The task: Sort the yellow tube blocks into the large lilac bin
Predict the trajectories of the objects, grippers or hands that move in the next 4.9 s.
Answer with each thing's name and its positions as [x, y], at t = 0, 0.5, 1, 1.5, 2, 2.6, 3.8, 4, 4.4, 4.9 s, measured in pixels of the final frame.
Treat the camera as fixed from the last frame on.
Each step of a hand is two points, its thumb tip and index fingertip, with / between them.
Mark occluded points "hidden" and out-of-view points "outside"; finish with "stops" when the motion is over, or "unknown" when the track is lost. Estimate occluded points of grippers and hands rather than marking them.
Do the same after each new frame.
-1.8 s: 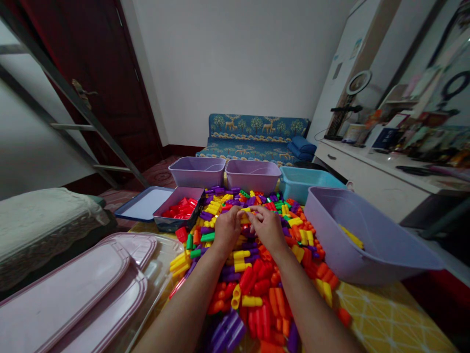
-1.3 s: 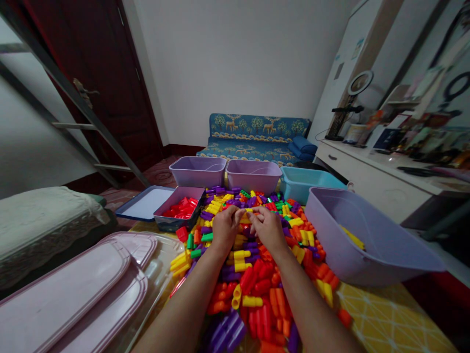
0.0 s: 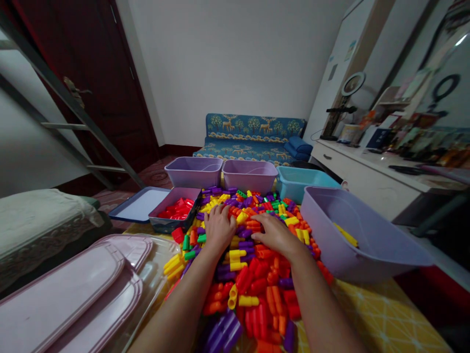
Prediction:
red tube block: hidden [227, 213] [228, 215] [216, 209] [181, 194] hidden hidden hidden hidden hidden
purple tube block: hidden hidden hidden hidden hidden hidden [236, 211] [235, 213] [251, 212] [254, 214]
left hand: [231, 217]/[232, 207] [232, 217]/[232, 217] [235, 217]/[234, 215] [226, 205]/[224, 204] [190, 198]/[177, 189] [229, 213]/[230, 209] [232, 215]/[230, 220] [237, 217]/[236, 221] [229, 202]/[223, 216] [230, 205]/[229, 205]
right hand: [253, 235]/[249, 219] [252, 236]/[248, 220] [251, 236]/[248, 222] [250, 235]/[248, 221] [250, 236]/[248, 222] [251, 236]/[248, 222] [247, 217]/[246, 202] [240, 220]/[238, 207] [252, 205]/[251, 217] [249, 215]/[249, 213]

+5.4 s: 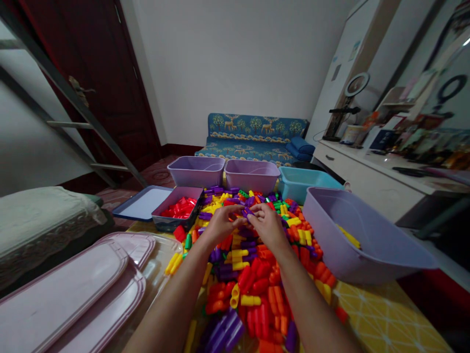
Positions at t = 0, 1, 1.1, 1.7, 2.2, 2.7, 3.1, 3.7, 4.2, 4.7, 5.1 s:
purple tube block: [246, 211] [248, 227] [249, 223] [254, 213] [258, 214] hidden hidden hidden hidden hidden hidden
purple tube block: hidden hidden [236, 220] [235, 204] [234, 204] [233, 204] [232, 203] [205, 166] hidden hidden hidden
left hand: [247, 218]/[246, 208] [234, 233]/[243, 221] [233, 226]/[245, 216] [241, 210]/[243, 206] [235, 203]/[235, 211] [241, 209]/[239, 210] [233, 202]/[231, 204] [209, 170]/[208, 169] [228, 185]/[227, 181] [232, 220]/[236, 206] [237, 219]/[241, 211]
right hand: [248, 215]/[250, 211] [250, 235]/[242, 219] [245, 229]/[241, 213] [250, 215]/[245, 204] [254, 215]/[252, 209] [238, 226]/[234, 201] [241, 221]/[240, 204] [242, 225]/[241, 207] [242, 226]/[241, 209] [243, 226]/[239, 210] [249, 219]/[245, 204]

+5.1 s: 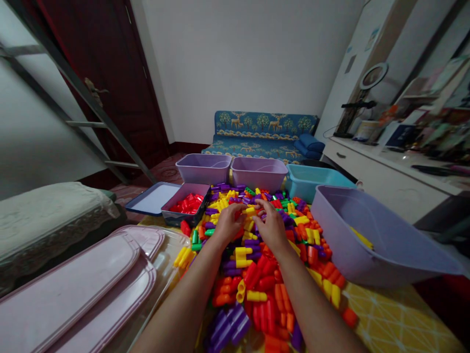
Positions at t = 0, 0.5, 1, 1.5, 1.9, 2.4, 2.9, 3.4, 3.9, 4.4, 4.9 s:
yellow multi-tube block: [250, 211] [266, 204] [349, 202] hidden hidden hidden hidden hidden hidden hidden hidden
left hand: [244, 216]/[248, 208] [249, 217]/[252, 212] [249, 217]/[252, 214] [249, 217]/[252, 214] [248, 218]/[252, 214] [247, 218]/[254, 215] stops
right hand: [256, 216]/[252, 202] [266, 207]/[266, 203] [349, 203]/[336, 194] [320, 194]/[313, 195] [269, 219]/[276, 206] [261, 223]/[258, 207] [261, 219]/[261, 205] [263, 220]/[260, 205] [263, 222]/[260, 206] [264, 222]/[262, 205] [263, 216]/[262, 205]

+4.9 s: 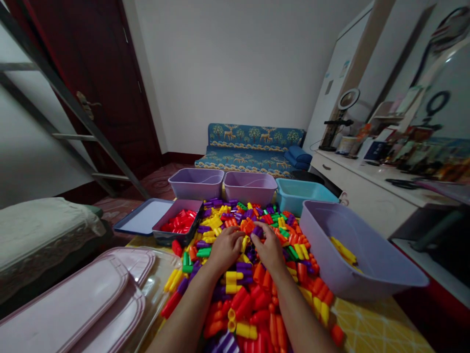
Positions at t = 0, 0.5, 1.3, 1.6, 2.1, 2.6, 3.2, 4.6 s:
left hand: [241, 237]/[247, 234] [241, 238]/[246, 233] [250, 228]/[247, 223] [238, 227]/[245, 218] [241, 223]/[240, 227] [243, 226]/[242, 218] [246, 228]/[245, 225] [244, 225]/[245, 220]

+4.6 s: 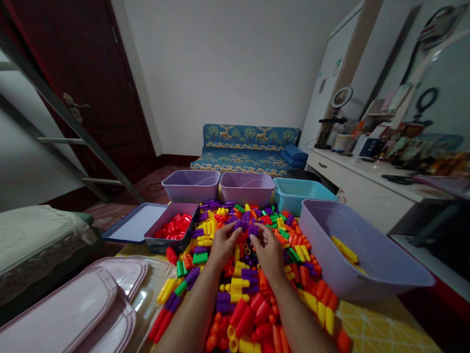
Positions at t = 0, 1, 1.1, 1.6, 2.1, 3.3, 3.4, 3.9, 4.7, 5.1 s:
orange tube block: hidden hidden hidden hidden hidden [245, 229] [246, 229] [248, 232] [253, 228] [251, 201]
left hand: [242, 228]/[243, 222] [238, 233]/[244, 226] [237, 233]/[243, 224] [226, 224]/[223, 214] [239, 229]/[241, 224] [243, 230]/[245, 227] [244, 231]/[247, 228] [245, 232]/[246, 228] [243, 231]/[245, 222] [242, 232]/[245, 224]
right hand: [252, 234]/[253, 224] [254, 233]/[256, 230] [253, 232]/[255, 230] [263, 230]/[262, 223] [261, 234]/[259, 220] [248, 236]/[249, 228] [249, 235]/[250, 230] [248, 237]/[248, 231] [253, 230]/[254, 230] [254, 201]/[258, 200]

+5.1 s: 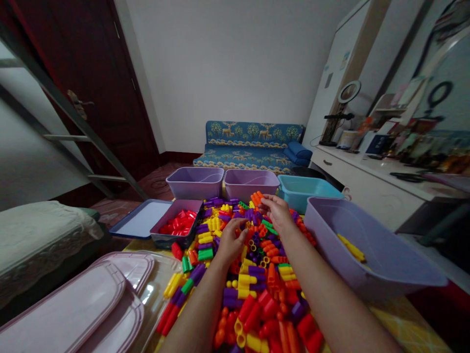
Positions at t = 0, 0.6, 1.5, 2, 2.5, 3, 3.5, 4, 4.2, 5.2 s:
orange tube block: [256, 198] [259, 181] hidden hidden hidden hidden hidden hidden hidden hidden
green tube block: [269, 227] [266, 226] [263, 224] [254, 223] [252, 226] stops
right hand: [259, 198]/[263, 197] [256, 183]/[261, 183] [261, 230]/[262, 218] [253, 236]/[248, 213] [249, 230]/[247, 220] [250, 225]/[248, 221] [255, 227]/[252, 221] [248, 229]/[245, 224] [248, 230]/[247, 227] [252, 229]/[249, 224]

